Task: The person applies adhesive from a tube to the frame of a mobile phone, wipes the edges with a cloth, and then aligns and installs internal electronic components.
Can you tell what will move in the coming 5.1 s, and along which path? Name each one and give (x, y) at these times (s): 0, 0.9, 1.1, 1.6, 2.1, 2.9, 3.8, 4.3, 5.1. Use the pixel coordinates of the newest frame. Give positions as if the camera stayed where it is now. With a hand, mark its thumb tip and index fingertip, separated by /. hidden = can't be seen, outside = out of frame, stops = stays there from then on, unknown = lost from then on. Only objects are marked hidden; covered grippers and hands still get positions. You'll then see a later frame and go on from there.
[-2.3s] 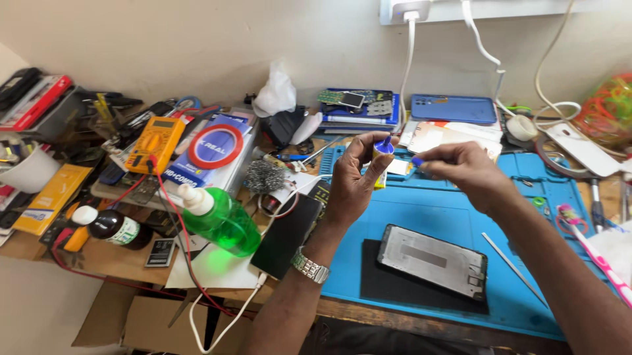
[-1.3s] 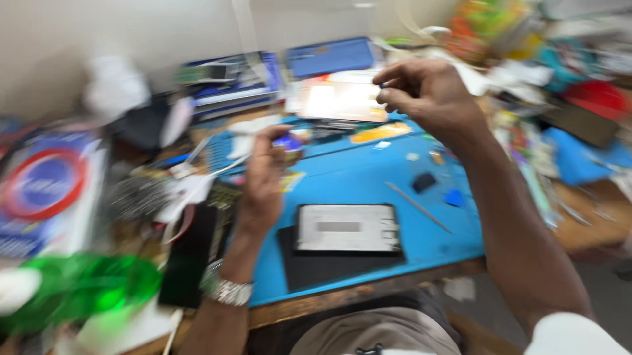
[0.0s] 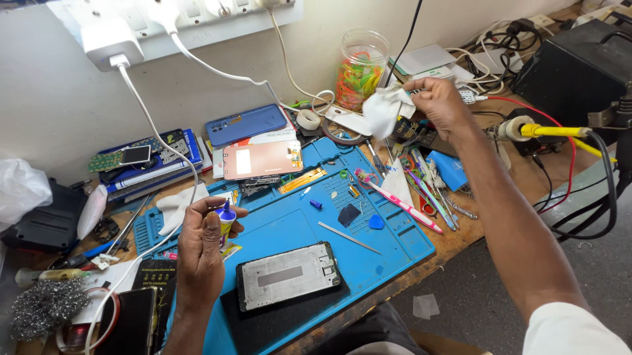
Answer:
yellow glue tube: (225, 225) (248, 235) (248, 241) (243, 260) (239, 248) (252, 234) (253, 233) (255, 233) (249, 235)
small blue tube cap: (316, 205) (316, 205) (311, 207) (300, 211) (290, 215) (256, 205) (254, 213) (257, 212) (248, 235)
small crumpled white cloth: (385, 108) (321, 134) (247, 201) (254, 222) (265, 213) hidden hidden hidden hidden
left hand: (213, 214)/(226, 202) (235, 215)/(254, 213) (235, 218)/(258, 218) (231, 225)/(261, 228) (224, 221)/(252, 217) (269, 238)/(260, 213) (270, 241)/(261, 216) (272, 240)/(263, 215) (273, 243)/(253, 212)
right hand: (409, 97)/(406, 89) (340, 132)/(329, 124) (270, 206)/(253, 190) (266, 231)/(263, 219) (283, 217)/(261, 205) (273, 193)/(268, 189) (272, 203)/(268, 196) (273, 203)/(270, 195) (269, 226)/(270, 218)

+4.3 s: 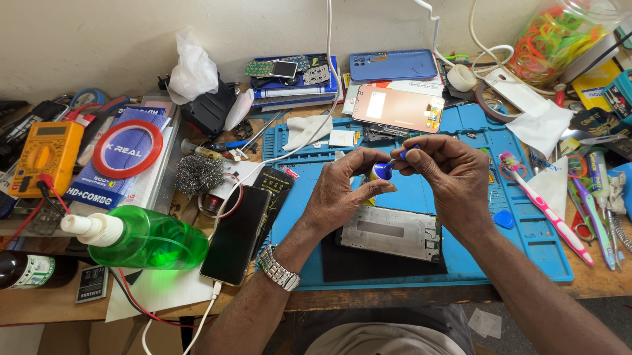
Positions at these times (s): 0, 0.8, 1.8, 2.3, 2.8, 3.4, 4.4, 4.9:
yellow glue tube: (378, 177) (373, 176) (273, 160) stops
small blue tube cap: (404, 155) (385, 172) hidden hidden (295, 173) stops
small crumpled white cloth: hidden hidden (355, 147) (361, 163) (392, 189) hidden (321, 226) (322, 221)
thin metal pry tool: (477, 232) (477, 232) (477, 232) (447, 199) (478, 204) (537, 207) (469, 266) (469, 266)
left hand: (395, 191)/(390, 163) (391, 195)/(383, 157) (360, 163)/(352, 139) (343, 156)/(366, 150) (388, 181)/(394, 174) (359, 176)/(374, 164) (351, 266)/(331, 205) (349, 258)/(333, 205)
right hand: (411, 154)/(408, 145) (392, 176)/(394, 169) (380, 150)/(380, 139) (474, 224)/(466, 204) (480, 206)/(470, 184) (529, 209)/(537, 202) (462, 266)/(463, 255) (460, 261)/(457, 252)

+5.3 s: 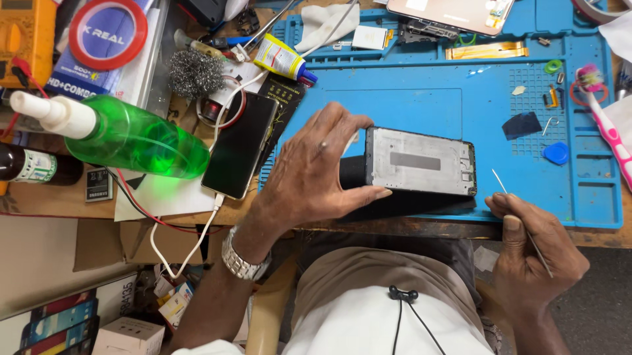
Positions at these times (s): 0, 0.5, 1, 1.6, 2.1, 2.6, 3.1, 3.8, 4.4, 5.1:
small crumpled white cloth: (354, 139) (348, 179) (342, 179) (342, 180) (433, 270) (433, 291) (342, 138) (317, 135) (307, 137) (307, 137)
thin metal pry tool: (522, 224) (524, 223) (506, 227) (522, 221) (488, 310) (505, 337) (615, 154) (555, 142) (598, 148) (598, 148)
silver and black phone frame: (421, 164) (411, 184) (407, 182) (407, 180) (410, 184) (410, 184) (410, 184) (410, 184) (417, 176) (416, 147)
black foam pad: (400, 197) (402, 209) (399, 205) (399, 205) (395, 213) (395, 213) (395, 213) (395, 213) (391, 208) (396, 167)
left hand: (383, 192)/(368, 125) (377, 221)/(350, 163) (374, 226)/(344, 167) (374, 231)/(342, 164) (402, 260)/(425, 236) (413, 272)/(415, 272) (315, 136)/(326, 116) (307, 142)/(323, 126) (358, 246)/(360, 220) (318, 184)/(340, 159)
right hand: (508, 207)/(507, 195) (506, 217)/(511, 203) (487, 218)/(492, 208) (503, 213)/(509, 202) (440, 290)/(451, 280) (442, 305)/(453, 297) (599, 157)/(615, 128) (512, 159)/(520, 128) (449, 208)/(413, 132) (435, 182)/(428, 90)

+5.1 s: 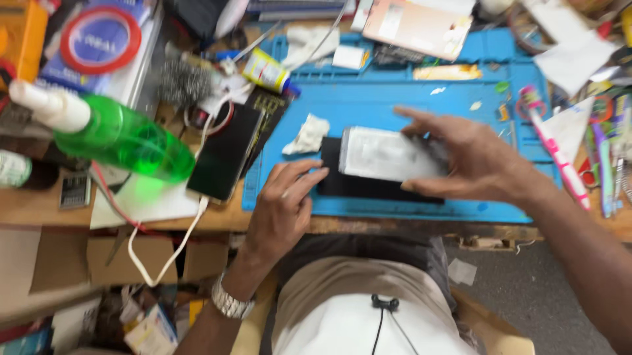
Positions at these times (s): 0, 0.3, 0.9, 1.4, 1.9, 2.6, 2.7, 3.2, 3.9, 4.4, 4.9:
silver and black phone frame: (392, 156) (403, 148) (394, 170) stops
copper-backed phone display panel: (418, 27) (418, 27) (426, 6) (451, 16) (401, 63) (403, 60) (404, 61) (411, 74) (420, 99) stops
left hand: (304, 194)/(325, 169) (299, 182)/(315, 162) (309, 184)/(307, 169) (348, 127)/(339, 81) (376, 87)/(387, 78) (376, 79)/(388, 69) (378, 82)/(389, 73) (382, 87)/(393, 85) stops
right hand: (411, 189)/(399, 108) (411, 182)/(403, 101) (456, 56)/outside (467, 82)/outside (417, 149)/(432, 92) (418, 144)/(422, 105) (419, 143)/(419, 114) (420, 158)/(423, 123) (432, 122)/(423, 102) (414, 147)/(405, 120) (448, 107)/(416, 114)

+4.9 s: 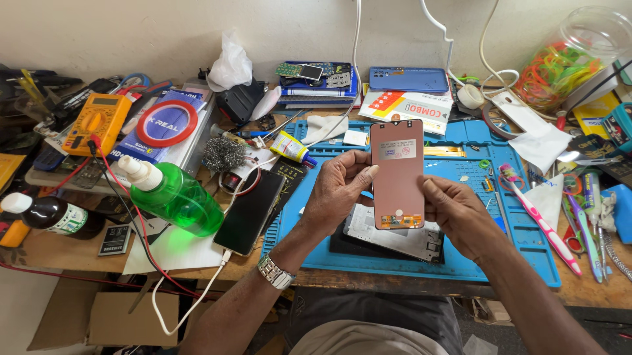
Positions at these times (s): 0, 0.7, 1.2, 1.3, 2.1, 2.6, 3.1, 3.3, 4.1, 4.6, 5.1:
copper-backed phone display panel: (398, 175) (398, 178) (412, 168) (415, 167) (414, 165) (413, 166) (412, 166) (412, 165) (416, 169) (490, 162) (538, 213)
left hand: (376, 168)/(383, 166) (375, 161)/(381, 158) (391, 143)/(398, 143) (394, 140)/(402, 142) (384, 143)/(393, 142) (383, 142)/(394, 143) (387, 146)/(394, 143) (386, 146)/(393, 142) (387, 149)/(395, 147) (380, 171)/(385, 155) (356, 224)/(345, 196)
right hand: (430, 183)/(406, 189) (426, 182)/(405, 182) (439, 177)/(412, 173) (440, 177)/(413, 174) (441, 178)/(418, 176) (441, 179)/(417, 178) (443, 177)/(418, 182) (453, 176)/(415, 180) (451, 183)/(403, 182) (522, 192)/(467, 182) (550, 249)/(505, 218)

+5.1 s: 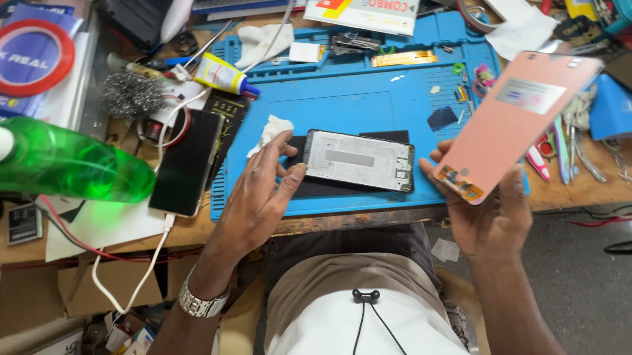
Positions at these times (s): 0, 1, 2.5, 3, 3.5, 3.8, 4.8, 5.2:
silver and black phone frame: (357, 161) (349, 131) (350, 127) stops
copper-backed phone display panel: (513, 126) (486, 121) (377, 115) (362, 118) (360, 119) (357, 116) (350, 118) (348, 119)
left hand: (303, 167)/(288, 132) (266, 156)/(310, 115) (334, 160)/(341, 105) (335, 158)/(342, 106) (334, 160)/(343, 106) (335, 159)/(345, 106) stops
right hand: (523, 169)/(474, 135) (496, 164)/(446, 133) (380, 177)/(378, 117) (371, 181)/(368, 120) (370, 183)/(368, 123) (369, 182)/(364, 125) (364, 185)/(361, 126) (365, 188)/(361, 127)

